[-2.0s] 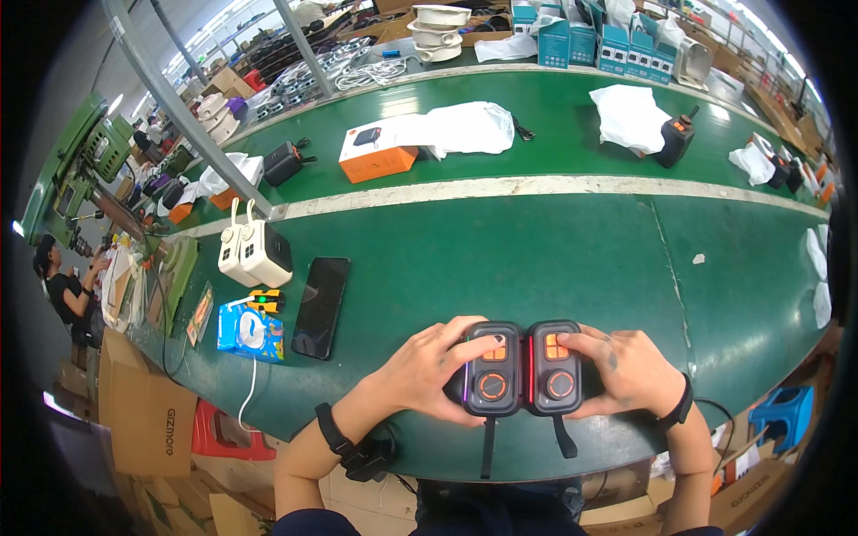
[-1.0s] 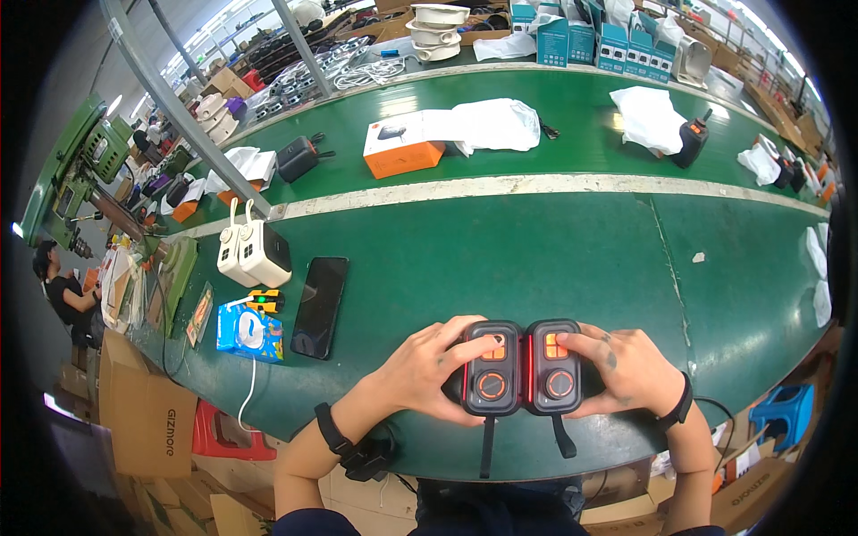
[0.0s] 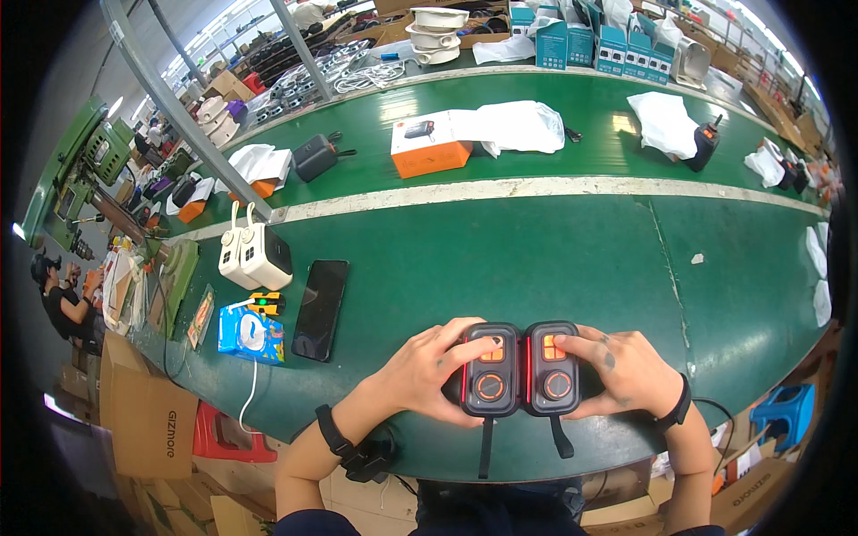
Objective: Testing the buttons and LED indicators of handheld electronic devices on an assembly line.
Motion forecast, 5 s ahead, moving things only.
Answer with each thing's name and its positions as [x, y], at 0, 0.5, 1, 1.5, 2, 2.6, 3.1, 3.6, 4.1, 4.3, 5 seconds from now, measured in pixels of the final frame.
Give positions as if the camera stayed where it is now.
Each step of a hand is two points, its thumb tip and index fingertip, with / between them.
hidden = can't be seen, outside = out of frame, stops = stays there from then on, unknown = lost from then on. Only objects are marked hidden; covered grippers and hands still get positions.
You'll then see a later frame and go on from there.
black portable speaker with orange buttons: [491, 369] [491, 369] [491, 369] [492, 368] [492, 369] [492, 371] [422, 315] [331, 170] [316, 167] stops
black portable speaker with orange buttons: [551, 368] [551, 368] [552, 369] [552, 368] [553, 369] [554, 370] [553, 309] [546, 142] [577, 135] stops
black portable speaker with orange buttons: [315, 157] [315, 157] [315, 157] [315, 157] [315, 157] [315, 157] [315, 157] [315, 157] [315, 157] [315, 157] [374, 160]
right hand: [565, 416]/[554, 337] [565, 416]/[554, 337] [565, 415]/[556, 336] [563, 415]/[558, 336] [563, 417]/[558, 337] [560, 421]/[549, 343] [565, 349]/[535, 274] [537, 163]/[559, 121] [452, 150]/[472, 123] [446, 148]/[457, 135] [458, 112]/[460, 111]

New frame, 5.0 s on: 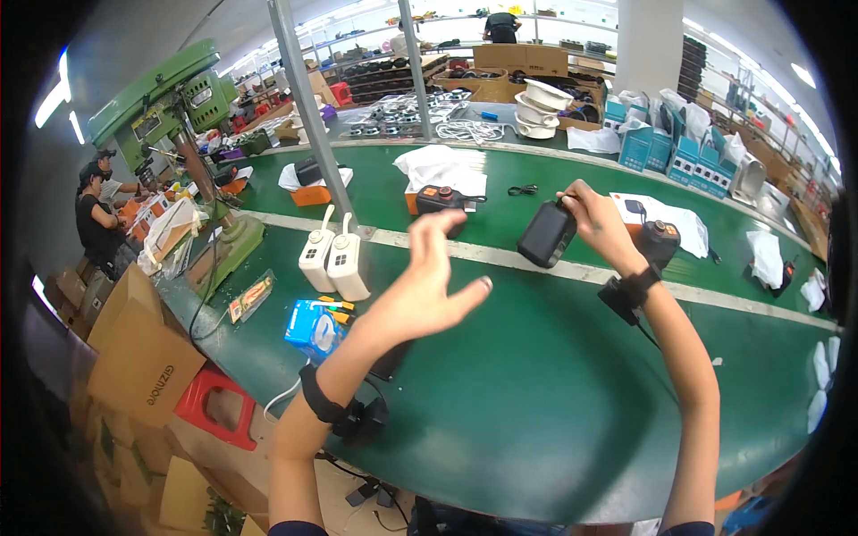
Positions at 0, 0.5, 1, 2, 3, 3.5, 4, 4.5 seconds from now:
black portable speaker with orange buttons: [547, 233] [586, 376] [550, 360] [562, 361] [558, 366] [555, 370] [558, 363] [562, 376]
black portable speaker with orange buttons: [310, 170] [310, 170] [310, 170] [310, 170] [310, 170] [372, 158] [454, 177] [626, 389]
left hand: [481, 284]/[451, 206] [568, 399]/[568, 335] [550, 389]/[536, 329] [550, 404]/[535, 329] [405, 184]/[394, 158] [387, 165]/[380, 161] [408, 132]/[402, 140] [502, 247]/[488, 258]
right hand: [564, 199]/[565, 198] [601, 315]/[591, 316] [565, 364]/[568, 327] [550, 405]/[555, 366] [546, 423]/[557, 392] [546, 424]/[557, 394] [549, 415]/[558, 382] [544, 412]/[555, 376]

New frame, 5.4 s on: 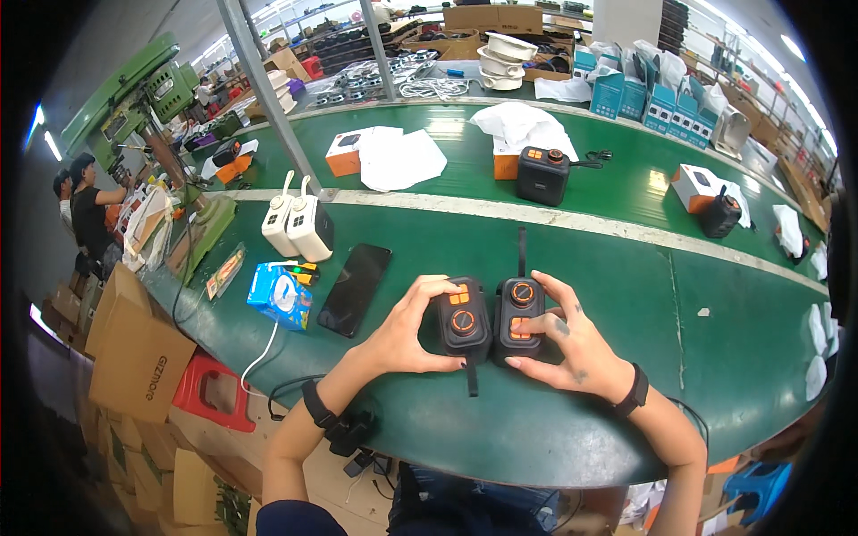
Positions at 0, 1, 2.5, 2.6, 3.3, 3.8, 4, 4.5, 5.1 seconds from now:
black portable speaker with orange buttons: [463, 319] [468, 335] [468, 317] stops
left hand: [464, 365]/[455, 286] [460, 387]/[469, 353] [455, 373]/[467, 339] [455, 374]/[467, 339] [454, 372]/[466, 339] [454, 374]/[466, 338] [455, 373]/[467, 339] [455, 372]/[465, 338] [453, 375]/[461, 329]
right hand: [515, 364]/[518, 327] [519, 360]/[520, 328] [516, 376]/[516, 346] [516, 376]/[516, 346] [516, 375]/[517, 347] [516, 375]/[516, 348] [517, 375]/[517, 348] [516, 374]/[516, 347] [515, 374]/[515, 333]

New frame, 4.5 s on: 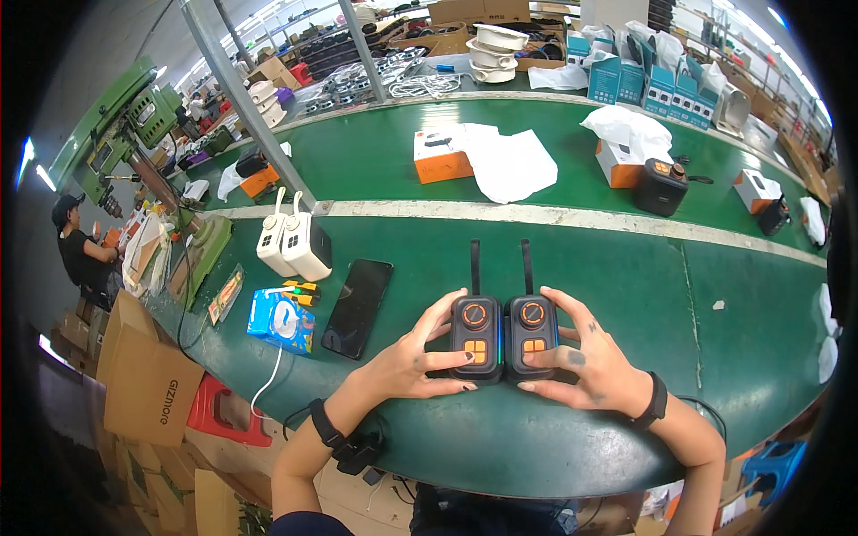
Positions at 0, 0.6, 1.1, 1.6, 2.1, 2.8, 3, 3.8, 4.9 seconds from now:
right hand: [529, 390]/[528, 363] [528, 390]/[527, 349] [529, 391]/[541, 351] [530, 392]/[546, 362] [528, 389]/[528, 358] stops

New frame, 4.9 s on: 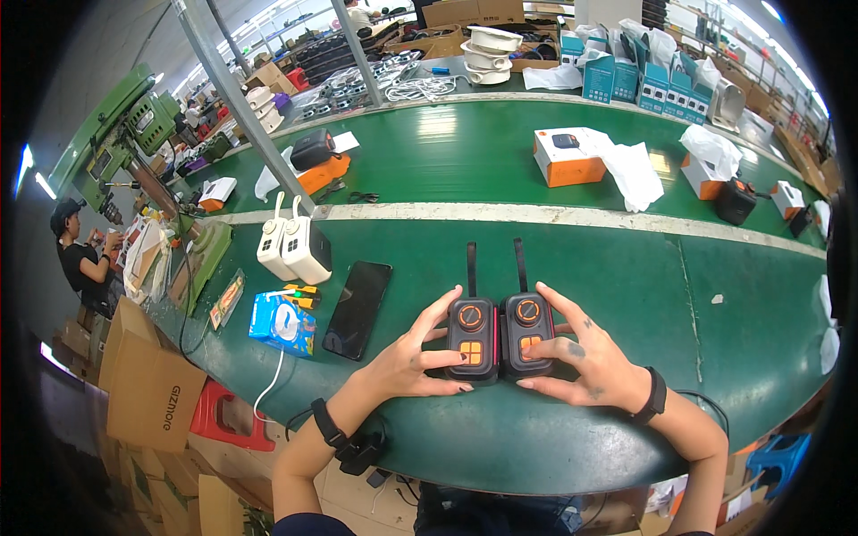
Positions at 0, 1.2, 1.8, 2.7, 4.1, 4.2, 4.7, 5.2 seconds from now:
black portable speaker with orange buttons: [527, 336] hidden [528, 338] hidden [621, 241] [645, 205] [702, 194] [702, 194]
black portable speaker with orange buttons: hidden [472, 340] [472, 341] [472, 340] [476, 342] [475, 341] [432, 250] [411, 166]
black portable speaker with orange buttons: [312, 150] [312, 150] [312, 150] [312, 150] [312, 150] [312, 150] [312, 150] [397, 119]

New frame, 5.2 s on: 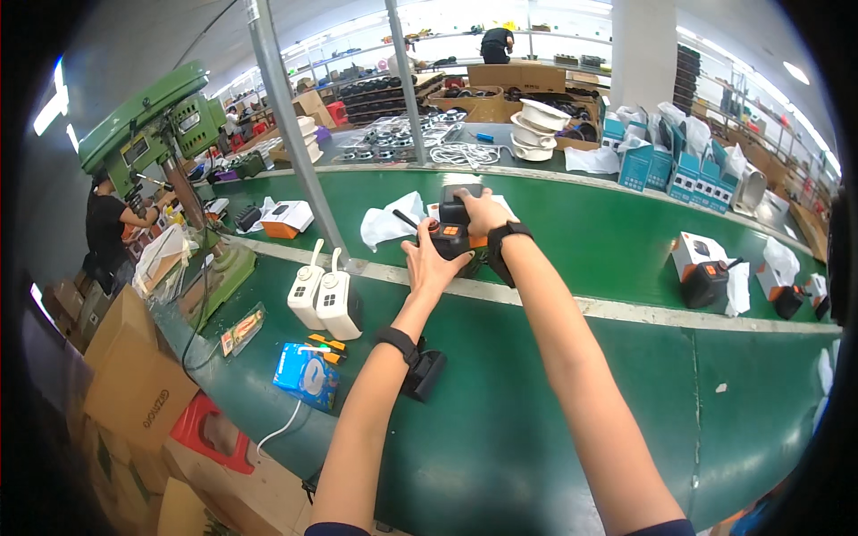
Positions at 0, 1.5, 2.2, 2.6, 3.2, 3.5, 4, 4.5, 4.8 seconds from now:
black portable speaker with orange buttons: [449, 241] [542, 272] stops
black portable speaker with orange buttons: [460, 204] [561, 454] [555, 447] [552, 450] [564, 441] [571, 434] stops
left hand: [469, 258]/[429, 221] [537, 467]/[539, 381] [534, 482]/[532, 403] [536, 478]/[534, 410] [539, 484]/[550, 449] [540, 475]/[550, 446] [541, 475]/[553, 455] [539, 477]/[552, 457] [534, 480]/[553, 462]
right hand: [473, 230]/[457, 191] [570, 461]/[587, 403] [574, 465]/[587, 427] [574, 459]/[586, 431] [589, 431]/[613, 397] [561, 478]/[561, 444] [559, 478]/[574, 450] stops

